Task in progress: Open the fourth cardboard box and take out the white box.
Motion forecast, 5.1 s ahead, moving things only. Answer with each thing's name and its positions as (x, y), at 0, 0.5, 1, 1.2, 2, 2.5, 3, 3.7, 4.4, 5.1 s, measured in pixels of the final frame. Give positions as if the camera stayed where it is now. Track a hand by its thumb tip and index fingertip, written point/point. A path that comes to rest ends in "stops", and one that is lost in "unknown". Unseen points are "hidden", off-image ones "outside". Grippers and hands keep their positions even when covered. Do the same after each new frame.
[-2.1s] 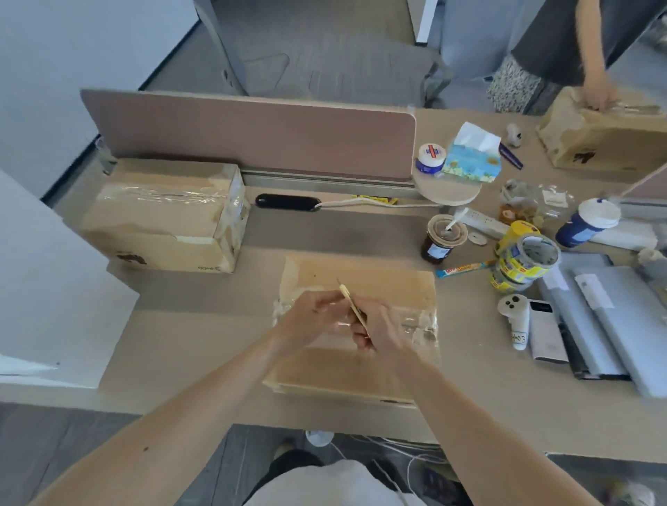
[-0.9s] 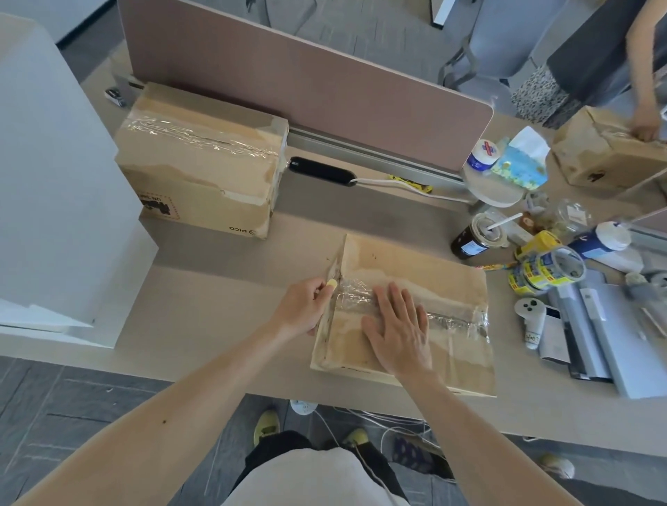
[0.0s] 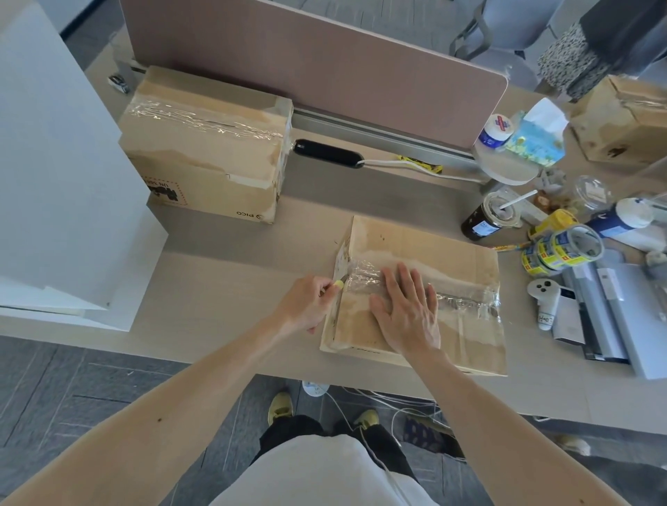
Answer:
brown cardboard box: (417, 297) (418, 297) (417, 297) (417, 296) (416, 300) (417, 300) (423, 303) (410, 332) (420, 315) (412, 313)
yellow utility knife: (337, 286) (333, 301) (280, 340) (278, 347) stops
left hand: (338, 282)/(322, 304) (334, 296)/(317, 319) (279, 335)/(277, 343) (277, 343)/(272, 355) (404, 268)/(399, 236) (403, 278)/(410, 230) (405, 278)/(410, 229) (413, 291)/(407, 232) (436, 190)/(425, 184) (420, 276)/(415, 235)
right hand: (376, 295)/(386, 268) (376, 294)/(387, 268) (376, 294)/(387, 267) (378, 295)/(388, 267) (417, 310)/(420, 287) (408, 317)/(421, 289) (421, 309)/(441, 299) (437, 343)/(452, 316) (430, 331)/(449, 301) (431, 326)/(448, 292)

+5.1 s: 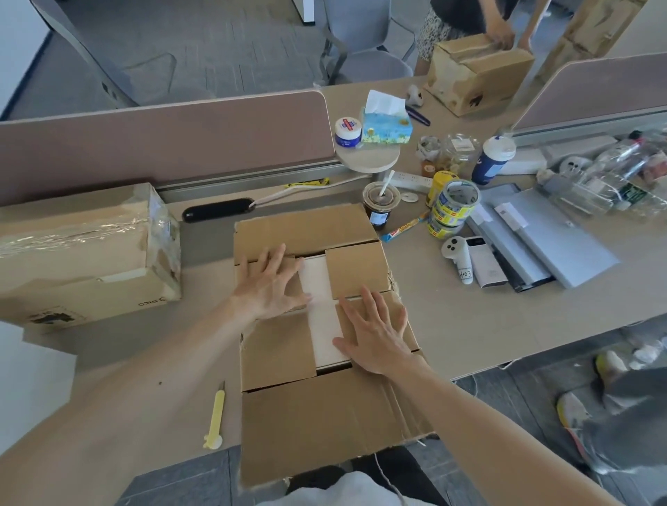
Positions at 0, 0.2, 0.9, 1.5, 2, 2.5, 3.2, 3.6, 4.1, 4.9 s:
white box: (323, 312) (323, 312) (323, 312) (323, 312) (323, 312) (321, 312) (319, 312) (319, 308) (323, 268) (53, 59)
left hand: (311, 294)/(299, 257) (317, 318)/(310, 278) (307, 303)/(296, 291) (219, 304)/(215, 294) (251, 325)/(247, 311) (288, 341)/(264, 327) (307, 322)/(267, 289) (308, 325)/(271, 289) (303, 279)/(261, 233) unknown
right hand: (336, 336)/(343, 296) (334, 329)/(332, 291) (339, 309)/(334, 293) (431, 279)/(413, 268) (402, 305)/(391, 284) (375, 330)/(374, 301) (350, 318)/(356, 283) (356, 322)/(360, 283) (357, 277)/(372, 234) outside

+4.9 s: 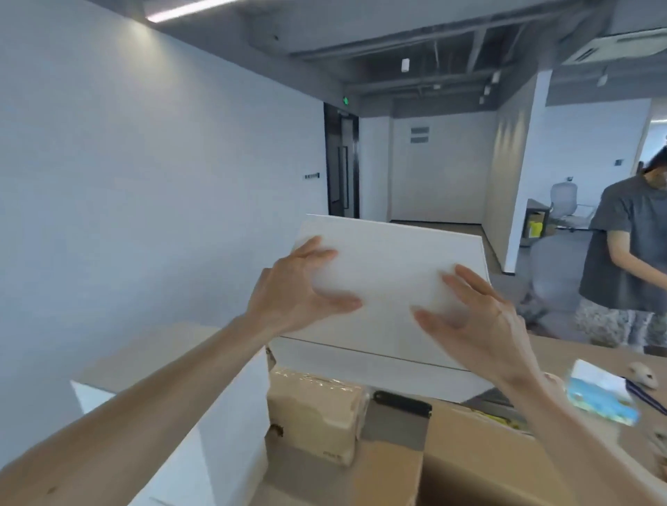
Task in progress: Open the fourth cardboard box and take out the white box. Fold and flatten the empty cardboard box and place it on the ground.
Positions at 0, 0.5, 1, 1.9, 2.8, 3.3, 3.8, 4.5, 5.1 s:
brown cardboard box: (469, 464) (469, 464) (469, 464) (469, 464) (469, 464) (469, 464) outside outside outside
white box: (384, 305) (248, 332) (234, 344) (214, 351) (214, 351) hidden hidden hidden hidden
left hand: (363, 302)/(339, 246) (181, 321)/(169, 273) (123, 304)/(136, 284) (207, 304)/(215, 288) outside/(409, 498) (403, 501)/(391, 472) (401, 495)/(377, 456) outside outside
right hand: (417, 308)/(439, 269) (237, 327)/(266, 295) (163, 306)/(199, 288) (228, 298)/(226, 303) outside outside outside outside outside

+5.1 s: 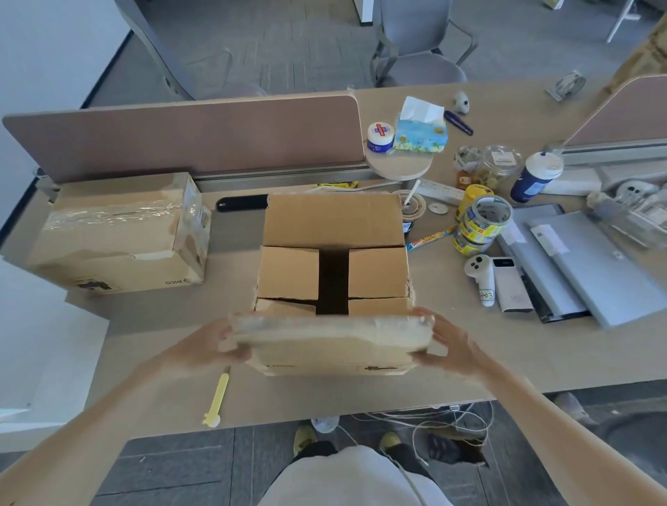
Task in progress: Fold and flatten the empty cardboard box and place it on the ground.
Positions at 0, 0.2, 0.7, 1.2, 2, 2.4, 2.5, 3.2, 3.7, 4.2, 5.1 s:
brown cardboard box: (333, 297) (334, 293) (331, 291) (331, 307) (333, 307) (337, 301) (338, 299) (333, 296) (338, 316) (336, 301) (335, 307)
left hand: (260, 367)/(270, 326) (264, 315)/(251, 283) (289, 217)/(260, 203) (244, 236)/(268, 254) (274, 357)/(258, 309) (267, 333)/(248, 288) (268, 327)/(249, 294) (261, 303)/(251, 264) (269, 270)/(254, 259) (275, 286)/(270, 280) (224, 361)/(216, 360)
right hand: (408, 358)/(403, 312) (406, 330)/(416, 298) (401, 323)/(417, 310) (402, 323)/(413, 313) (392, 367)/(395, 328) (403, 327)/(408, 286) (404, 321)/(412, 281) (408, 279)/(405, 252) (399, 263)/(406, 276) (391, 277)/(407, 255) (345, 296)/(338, 278)

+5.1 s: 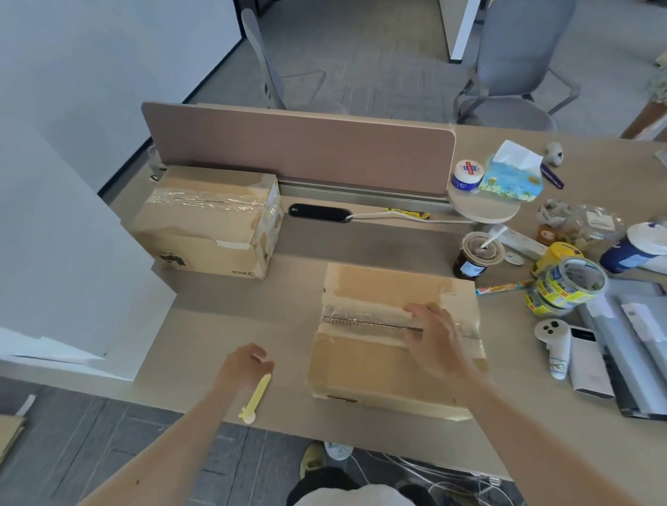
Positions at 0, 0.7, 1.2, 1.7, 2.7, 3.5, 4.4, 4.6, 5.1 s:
yellow utility knife: (256, 396) (262, 381) (307, 316) (349, 307) (329, 317) (385, 325) (478, 337) (483, 338) (502, 341)
left hand: (273, 361)/(265, 359) (265, 375)/(263, 378) (319, 307)/(310, 299) (330, 321)/(328, 296) (330, 334)/(329, 292) (363, 335)/(361, 300) (380, 349)/(375, 287) (380, 349)/(373, 288) (383, 352)/(374, 293)
right hand: (410, 329)/(404, 309) (368, 347)/(363, 342) (320, 305)/(305, 306) (351, 298)/(347, 302) (334, 311)/(343, 319) (403, 317)/(399, 318) (488, 327)/(477, 323) (489, 330)/(480, 324) (507, 335)/(497, 330)

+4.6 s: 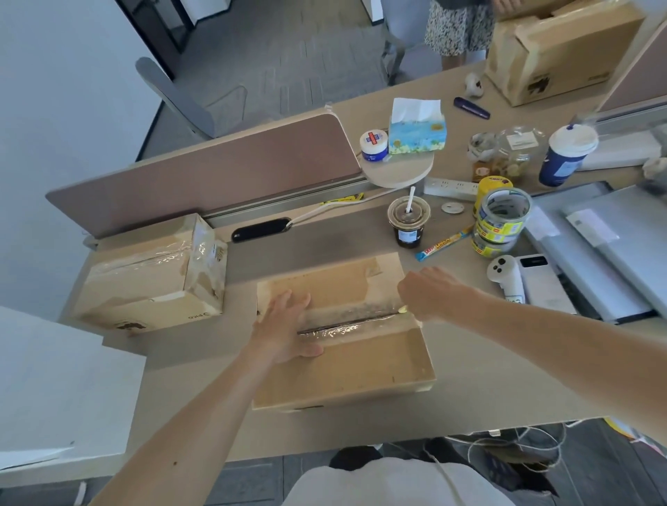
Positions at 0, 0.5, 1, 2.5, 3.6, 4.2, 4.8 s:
brown cardboard box: (342, 332) (344, 334) (348, 332) (354, 336) stops
yellow utility knife: (403, 309) (420, 306) (436, 304) (430, 319) (427, 306) (424, 297) (421, 305)
left hand: (322, 350)/(305, 292) (323, 353)/(307, 296) (354, 327)/(359, 267) (361, 316)/(362, 259) stops
right hand: (415, 297)/(408, 293) (433, 296)/(426, 294) (448, 306)/(443, 316) (442, 328)/(436, 342) (440, 314)/(432, 323) (435, 308)/(427, 316) (430, 311)/(433, 324)

